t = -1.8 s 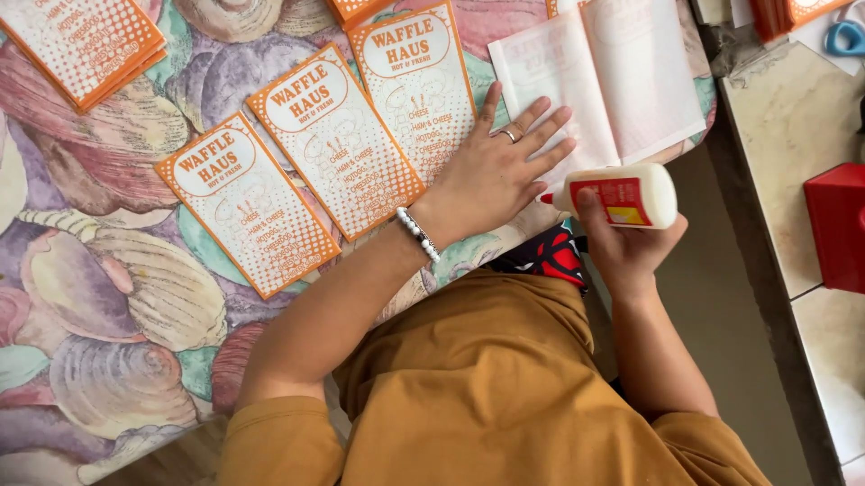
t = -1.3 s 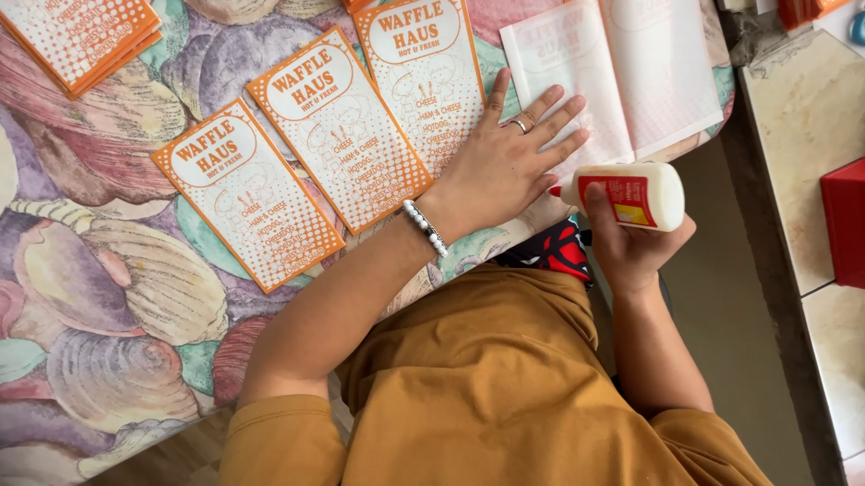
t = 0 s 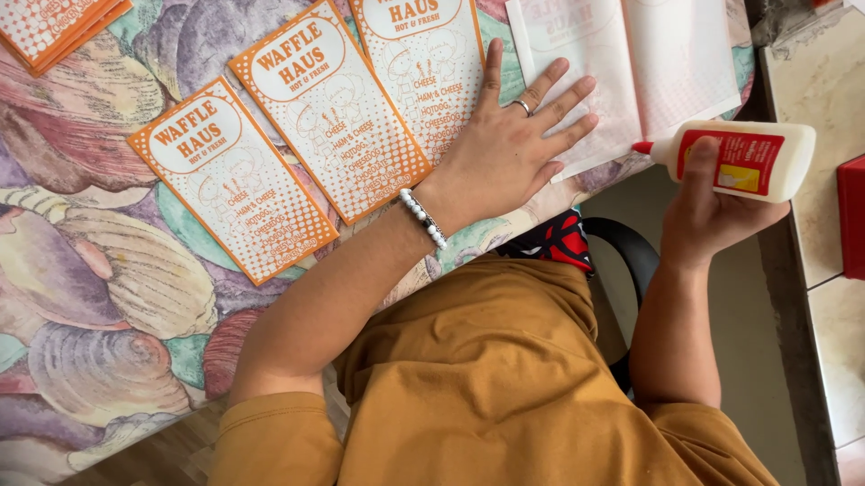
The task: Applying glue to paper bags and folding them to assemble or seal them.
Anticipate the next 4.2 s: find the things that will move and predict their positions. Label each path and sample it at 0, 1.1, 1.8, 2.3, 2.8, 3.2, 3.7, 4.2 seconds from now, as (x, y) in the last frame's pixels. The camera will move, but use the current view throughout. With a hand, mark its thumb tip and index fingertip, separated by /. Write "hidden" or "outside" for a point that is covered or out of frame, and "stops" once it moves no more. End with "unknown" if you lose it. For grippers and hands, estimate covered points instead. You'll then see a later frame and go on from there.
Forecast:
white glue bottle with red nozzle: (735, 159) (748, 164) (848, 175) (843, 164) (625, 213) (623, 216) (642, 206) (651, 209)
orange and white Waffle Haus paper bag: (626, 65) (631, 71) (611, 94) (601, 77) (600, 87) (590, 80) stops
left hand: (561, 165)/(597, 121) (562, 167)/(598, 120) (582, 183)/(627, 147) (575, 168)/(607, 129) (545, 194)/(569, 153) (538, 188)/(557, 150) stops
right hand: (710, 136)/(730, 147) (727, 140)/(754, 145) (850, 153)/(853, 168) (853, 146)/(835, 154) (583, 202)/(613, 195) (617, 195)/(663, 201) (617, 193)/(674, 208) (624, 193)/(671, 196)

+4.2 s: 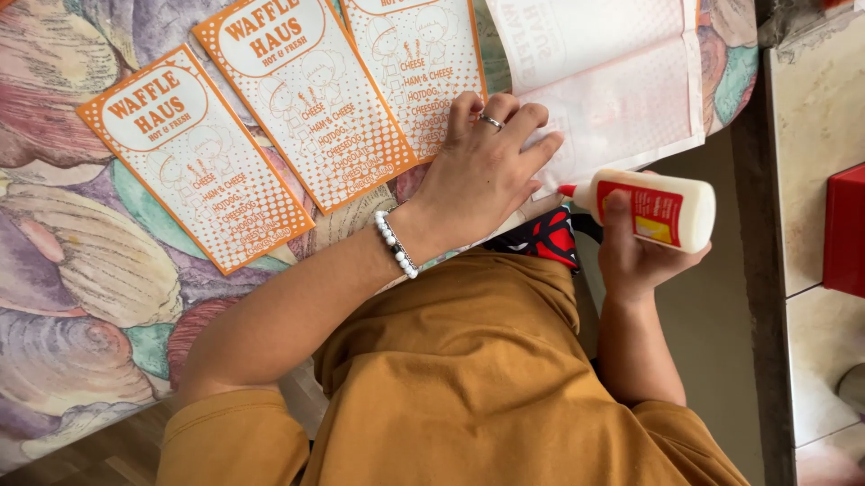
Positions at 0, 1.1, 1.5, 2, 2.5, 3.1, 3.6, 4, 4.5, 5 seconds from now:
white glue bottle with red nozzle: (647, 209) (751, 180) (753, 179) outside outside stops
orange and white Waffle Haus paper bag: (599, 68) (595, 71) (595, 69) (607, 68) (605, 82) (654, 161) (686, 220) (628, 241) (594, 250) (591, 241)
left hand: (537, 185)/(552, 138) (536, 186)/(552, 138) (534, 186)/(552, 138) (561, 131)/(577, 75) (538, 65)/outside (639, 270)/(712, 180) (712, 226)/(708, 127) (597, 207)/(598, 181) (552, 214)/(557, 198) (539, 197)/(534, 189)
right hand: (621, 191)/(669, 197) (735, 160)/(797, 169) (737, 154)/(763, 164) outside outside (696, 196)/(694, 155) (681, 226)/outside (686, 219)/outside (676, 206)/(863, 123) (671, 187)/(826, 100)

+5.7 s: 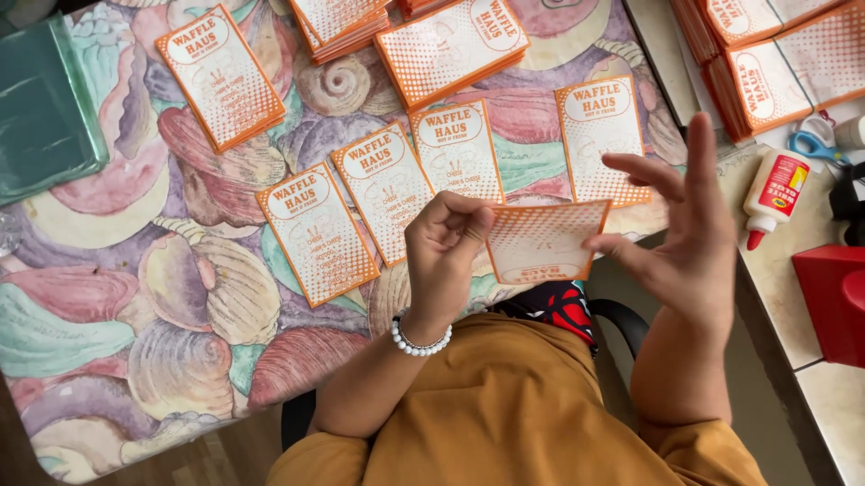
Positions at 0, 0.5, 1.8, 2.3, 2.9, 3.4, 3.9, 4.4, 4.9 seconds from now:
orange and white Waffle Haus paper bag: (545, 242) (586, 246) (558, 229) (548, 278) (543, 277) (542, 274) (649, 263) (604, 144) (637, 123)
orange and white Waffle Haus paper bag: (457, 166) (457, 166) (457, 166) (457, 166) (457, 166) (457, 166) (457, 166) (454, 161) (500, 144)
left hand: (490, 212)/(484, 214) (565, 196)/(564, 191) (471, 197)/(469, 194) (511, 311)/(511, 265) (507, 321)/(510, 267) (509, 325)/(506, 264) (501, 263)/(510, 236) (485, 216)/(496, 209) (541, 177)/(557, 143)
right hand: (589, 252)/(709, 123) (592, 245)/(652, 135) (656, 194)/(771, 139) (576, 231)/(585, 200) (573, 261)/(573, 215) (639, 251)/(668, 215) (669, 278)/(721, 225) (641, 141)/(701, 88) (601, 156)/(634, 121)

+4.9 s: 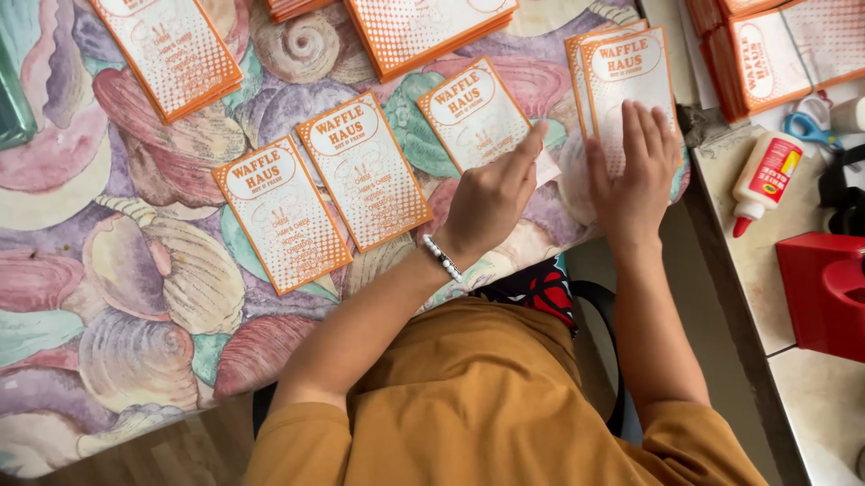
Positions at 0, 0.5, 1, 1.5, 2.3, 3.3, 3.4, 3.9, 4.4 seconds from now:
white glue bottle with red nozzle: (765, 177) (765, 177) (765, 177) (761, 166) (736, 224) (584, 228) (573, 239) (592, 229) (616, 221)
orange and white Waffle Haus paper bag: (630, 103) (622, 121) stops
orange and white Waffle Haus paper bag: (484, 124) (496, 141) (489, 151) (517, 135) (510, 139) stops
left hand: (526, 162)/(545, 125) (462, 203)/(474, 181) (467, 175)/(464, 175) (469, 188)/(501, 160) (477, 218)/(499, 173) stops
right hand: (591, 138)/(627, 101) (537, 173)/(597, 110) (548, 172)/(581, 99) (708, 131)/(760, 114) (690, 222)/(739, 157) (526, 217)/(551, 223) (518, 235)/(567, 236) (537, 216)/(577, 215) (560, 208)/(609, 199)

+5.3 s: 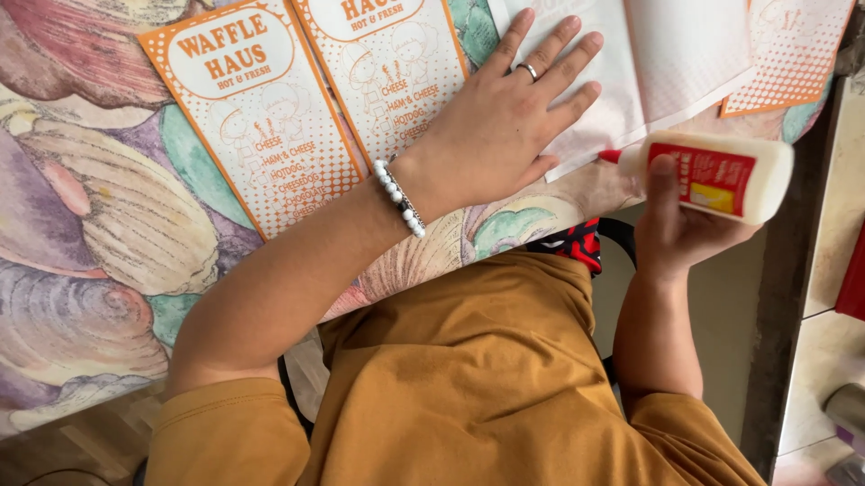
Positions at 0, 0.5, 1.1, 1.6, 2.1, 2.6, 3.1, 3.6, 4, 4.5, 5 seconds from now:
white glue bottle with red nozzle: (710, 177) (798, 157) outside outside (712, 218) (646, 213) (626, 217) (677, 201) (725, 190) (770, 182) (786, 183)
orange and white Waffle Haus paper bag: (629, 47) (636, 58) (630, 38) (622, 41) (605, 57) stops
left hand: (554, 161)/(597, 87) (553, 163)/(604, 89) (587, 137)/(617, 83) (557, 117)/(630, 92) (550, 175)/(575, 119) (531, 176)/(558, 123) (529, 172)/(557, 124) stops
right hand: (669, 164)/(760, 181) (749, 141)/(830, 149) (831, 152)/outside (820, 170)/(830, 166) (657, 206)/(737, 228) (598, 186)/(627, 205) (582, 200)/(669, 223) (642, 188)/(727, 219) (690, 169)/(753, 206) (734, 157)/(790, 178) (752, 150)/(796, 158)

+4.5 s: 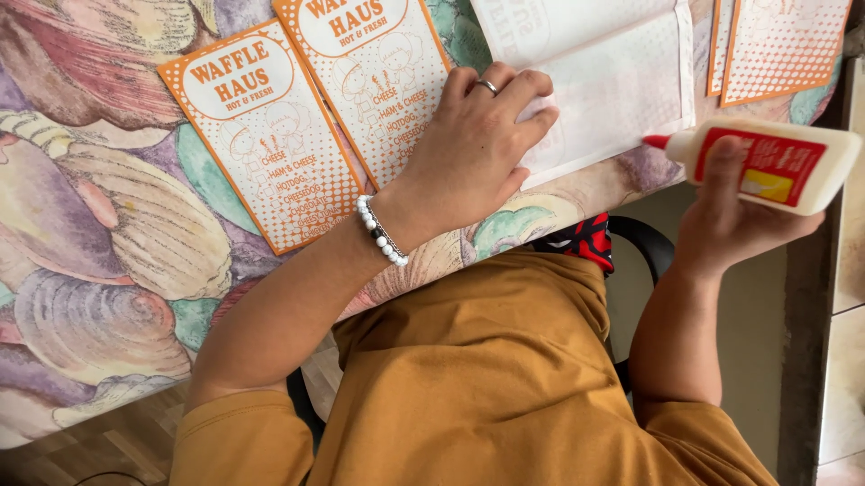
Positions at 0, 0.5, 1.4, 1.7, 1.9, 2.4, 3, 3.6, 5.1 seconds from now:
white glue bottle with red nozzle: (765, 163) (777, 163) outside outside outside outside stops
orange and white Waffle Haus paper bag: (588, 51) (584, 52) (576, 54) (587, 54) (578, 48) (597, 45) (687, 104) (695, 139) (685, 245)
left hand: (521, 168)/(546, 117) (517, 164)/(545, 116) (515, 174)/(548, 121) (534, 75)/outside (532, 88)/outside (535, 69)/outside (622, 78)/(588, 49) (605, 167)/(598, 138) (644, 214)/(638, 198)
right hand: (734, 141)/(794, 160) (750, 133)/(798, 139) outside outside outside outside outside (727, 171)/outside (678, 198)/outside

